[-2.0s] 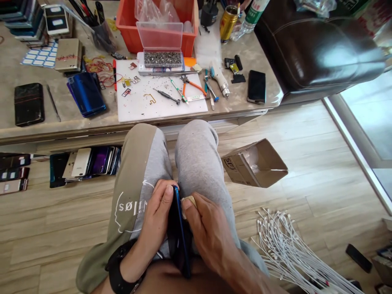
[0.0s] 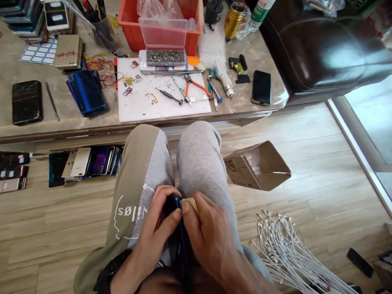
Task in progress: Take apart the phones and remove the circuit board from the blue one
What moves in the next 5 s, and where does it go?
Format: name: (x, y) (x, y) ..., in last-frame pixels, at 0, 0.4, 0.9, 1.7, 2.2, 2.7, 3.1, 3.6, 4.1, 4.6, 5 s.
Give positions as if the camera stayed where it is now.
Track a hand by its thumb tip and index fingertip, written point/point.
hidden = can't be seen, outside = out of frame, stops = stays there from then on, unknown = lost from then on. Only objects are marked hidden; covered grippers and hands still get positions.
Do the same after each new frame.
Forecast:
blue phone with exposed battery: (181, 233) (177, 226) (178, 219) (168, 216) (168, 227) (167, 224) (175, 226) (179, 229) (180, 238) (176, 247) (163, 252)
small beige pry tool: (190, 203) (186, 201) (185, 187) (183, 210) (187, 217) (180, 210) (188, 202) (192, 201) (193, 202) (194, 199) (209, 176)
left hand: (178, 205)/(181, 197) (181, 216)/(180, 194) (185, 205)/(180, 189) (179, 215)/(180, 196) (186, 231)/(179, 206) (177, 217)/(176, 202) (182, 214)/(177, 197) (181, 211)/(181, 188) (179, 211)/(182, 192) (179, 209)/(181, 190) (165, 206)/(176, 187)
right hand: (187, 201)/(186, 222) (184, 197)/(180, 213) (183, 182)/(180, 200) (180, 202)/(176, 221) (184, 211)/(179, 228) (180, 211)/(172, 218) (184, 201)/(178, 211) (189, 198)/(185, 209) (190, 200)/(188, 211) (188, 196)/(186, 217) (197, 179)/(188, 171)

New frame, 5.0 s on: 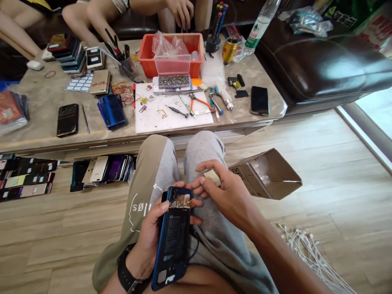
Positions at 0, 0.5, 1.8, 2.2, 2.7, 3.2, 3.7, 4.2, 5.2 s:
blue phone with exposed battery: (173, 238) (174, 241) (174, 250) (173, 250) (173, 249) (171, 247) (170, 255) (169, 253) (167, 249)
small beige pry tool: (212, 176) hidden (193, 192) (193, 191) (192, 189) hidden hidden hidden hidden
left hand: (174, 199)/(184, 186) (175, 205)/(185, 188) (177, 201)/(196, 209) (176, 199)/(190, 204) (177, 197)/(186, 201) (175, 197)/(183, 200) (175, 200)/(182, 205) stops
right hand: (202, 179)/(194, 172) (184, 196)/(180, 194) (184, 213)/(189, 206) (181, 212)/(187, 205) (179, 209)/(186, 203) (189, 209)/(191, 206) (189, 220)/(194, 213) (193, 214)/(195, 211) (190, 212)/(192, 210)

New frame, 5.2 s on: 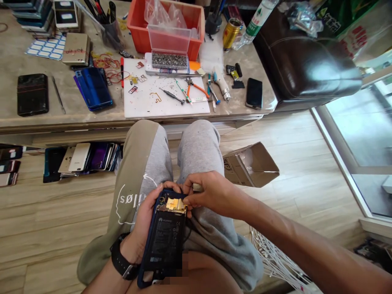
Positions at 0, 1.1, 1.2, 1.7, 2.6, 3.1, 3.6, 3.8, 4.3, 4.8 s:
blue phone with exposed battery: (164, 238) (167, 239) (167, 240) (166, 239) (168, 235) (169, 232) (167, 231) stops
small beige pry tool: hidden (199, 185) (199, 186) (200, 186) (202, 187) (204, 187) (204, 193) (214, 197) (200, 217) (199, 215)
left hand: (168, 184)/(178, 193) (166, 184)/(177, 192) (166, 184)/(177, 192) (166, 184)/(176, 194) (166, 183)/(175, 191) (168, 182)/(176, 191) (166, 185)/(176, 180) (165, 184)/(177, 181) (162, 186)/(175, 182) (163, 185)/(175, 186)
right hand: (186, 201)/(188, 199) (185, 202)/(190, 199) (185, 202)/(189, 199) (186, 200)/(188, 201) (185, 199)/(191, 197) (186, 199)/(192, 198) (186, 201)/(183, 193) (191, 202)/(191, 202) (182, 214)/(186, 222) (182, 216)/(187, 221)

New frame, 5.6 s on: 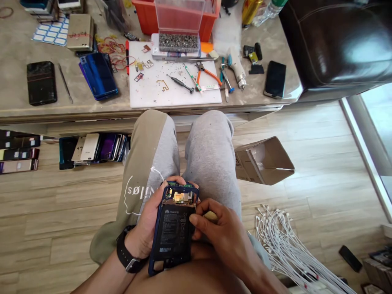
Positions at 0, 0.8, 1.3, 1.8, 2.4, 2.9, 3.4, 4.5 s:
blue phone with exposed battery: (174, 229) (173, 227) (172, 236) (171, 245) (175, 243) (174, 242) (174, 233) (156, 192)
small beige pry tool: (211, 216) (213, 214) hidden hidden hidden hidden hidden (178, 94)
right hand: (189, 214)/(196, 220) (195, 214)/(197, 217) (175, 203)/(173, 211) (179, 205)/(183, 209) (181, 210)/(184, 215) (182, 212)/(185, 219) (174, 197)/(168, 193) (178, 178)/(152, 188)

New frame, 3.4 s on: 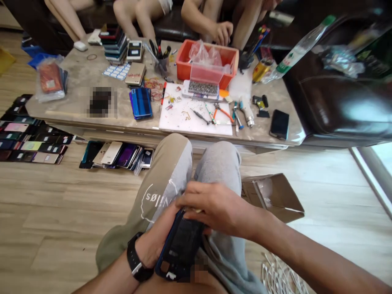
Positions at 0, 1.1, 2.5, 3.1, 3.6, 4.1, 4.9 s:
blue phone with exposed battery: (181, 245) (174, 201) (191, 200) (193, 205) (183, 200) (173, 184) (170, 182)
black phone back cover: hidden hidden hidden hidden hidden (184, 160) (186, 170)
left hand: (191, 194)/(199, 209) (159, 156)/(176, 155) unknown
right hand: (186, 210)/(181, 205) (194, 193)/(168, 198) (206, 191)/(187, 188) (206, 185)/(184, 184) (197, 183)/(173, 183) (184, 170)/(173, 163) (184, 179)/(182, 164)

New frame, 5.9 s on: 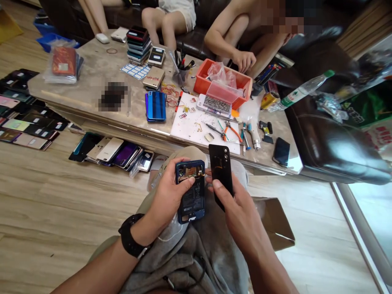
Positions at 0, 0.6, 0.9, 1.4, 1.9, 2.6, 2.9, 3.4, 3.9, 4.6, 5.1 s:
blue phone with exposed battery: (190, 191) (198, 205) (201, 211) (205, 206) (214, 205) (217, 204) (217, 204) (216, 204) (220, 208) (219, 205) (219, 205)
black phone back cover: (221, 175) (220, 166) (221, 168) (220, 182) (217, 174) (222, 173) (221, 172) (226, 182) (237, 185) (230, 191) (229, 191)
left hand: (196, 176)/(187, 160) (207, 185)/(200, 171) (208, 186)/(207, 180) (204, 176)/(205, 170) (195, 167)/(207, 159) (191, 161)/(208, 156) (189, 162)/(206, 155) (192, 161)/(208, 155) (202, 161)/(217, 156) (202, 161)/(214, 156) (201, 162)/(213, 157)
right hand: (214, 177)/(208, 164) (217, 175)/(212, 157) (218, 177)/(213, 160) (217, 200)/(217, 175) (216, 189)/(214, 165) (223, 187)/(219, 165) (221, 187)/(218, 166) (223, 195)/(222, 170) (236, 201)/(232, 177) (225, 206)/(230, 178) (227, 206)/(232, 180)

